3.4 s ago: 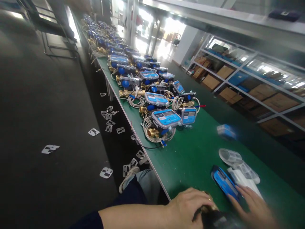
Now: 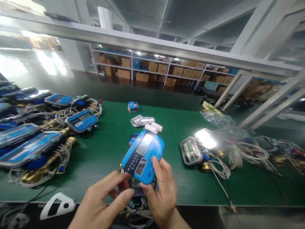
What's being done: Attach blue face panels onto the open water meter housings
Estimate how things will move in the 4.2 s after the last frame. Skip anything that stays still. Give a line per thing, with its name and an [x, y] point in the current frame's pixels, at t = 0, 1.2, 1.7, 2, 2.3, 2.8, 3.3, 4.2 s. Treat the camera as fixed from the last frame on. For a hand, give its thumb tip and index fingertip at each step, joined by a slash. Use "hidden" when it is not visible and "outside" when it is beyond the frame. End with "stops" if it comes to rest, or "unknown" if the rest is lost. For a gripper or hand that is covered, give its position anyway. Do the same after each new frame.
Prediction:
blue face panel: [143, 156] [161, 110] [178, 108] [188, 103] [190, 108] [180, 109] [177, 112] [191, 116]
curled sheet of silver labels: [153, 128] [150, 129] [161, 135] [169, 129] [170, 136] [165, 146] [165, 145] [173, 132]
left hand: [132, 182]/[134, 185] [146, 128]/[145, 124] [161, 122]/[162, 120] [168, 126]/[168, 119] [169, 132]/[168, 125] [171, 138]/[163, 140] [171, 136]/[165, 140] [177, 136]/[174, 137]
right hand: [144, 183]/[155, 158] [153, 130]/[159, 120] [171, 125]/[176, 117] [172, 127]/[182, 116] [173, 130]/[183, 119] [173, 133]/[176, 123] [175, 132]/[177, 124] [185, 135]/[193, 129]

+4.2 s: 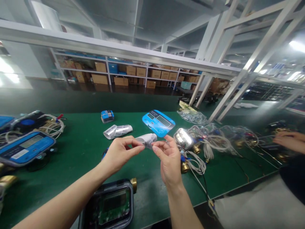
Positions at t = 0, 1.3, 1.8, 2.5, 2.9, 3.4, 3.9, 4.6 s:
blue face panel: [158, 123] [125, 173] [145, 175] [128, 178] stops
curled sheet of silver labels: [146, 140] [135, 134] stops
small silver barcode label: hidden [98, 155] [113, 173] [115, 184] stops
left hand: [145, 148]/[144, 148] [106, 185]/[92, 167] [93, 187]/[109, 175] [87, 187]/[113, 185] [89, 186]/[113, 185] [88, 188]/[112, 185] [95, 189]/[114, 181] [98, 189]/[115, 181]
right hand: [153, 145]/[163, 135] [141, 174]/[145, 164] [158, 168]/[162, 166] [146, 168]/[148, 167] stops

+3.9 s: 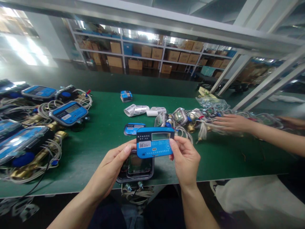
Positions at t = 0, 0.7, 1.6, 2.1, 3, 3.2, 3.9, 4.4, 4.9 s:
blue face panel: [155, 142] [156, 143] [140, 152] [170, 132] [165, 142] [163, 143] [143, 157] [137, 170] [134, 171]
small silver barcode label: [144, 144] [145, 145] [126, 155] [158, 128] [154, 138] [153, 140] [131, 161] [126, 177] [123, 174]
left hand: [133, 144]/[146, 143] [134, 144]/[145, 143] [122, 158]/[122, 156] [143, 161]/[132, 140] [146, 162]/[138, 144] [146, 154]/[138, 143] [125, 167]/[118, 172] [118, 183]/[117, 191] [117, 182]/[115, 186]
right hand: [171, 139]/[171, 139] [170, 139]/[171, 139] [157, 159]/[159, 161] [179, 147]/[182, 149] [175, 152]/[178, 153] [175, 153]/[178, 155] [160, 164]/[162, 165] [154, 173]/[156, 171] [151, 175]/[152, 183]

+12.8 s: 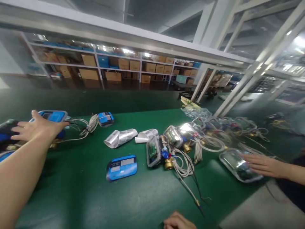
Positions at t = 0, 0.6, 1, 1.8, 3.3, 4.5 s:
blue face panel: [50, 117] [35, 128] [35, 128] [35, 128] [35, 128] hidden
water meter with brass pipe and cables: [50, 122] [42, 131] stops
water meter with brass pipe and cables: [154, 151] [153, 150] [153, 164] [150, 205] [153, 227] [153, 227]
left hand: [77, 111]/[36, 98] [125, 154]/[116, 136] [166, 192]/[135, 167] outside/[121, 189] unknown

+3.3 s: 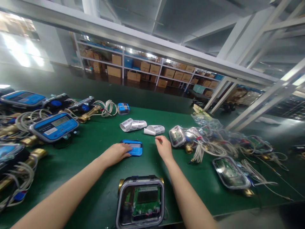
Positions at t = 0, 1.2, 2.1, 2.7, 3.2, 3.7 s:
blue face panel: hidden hidden outside [156, 219] [152, 210] [142, 186]

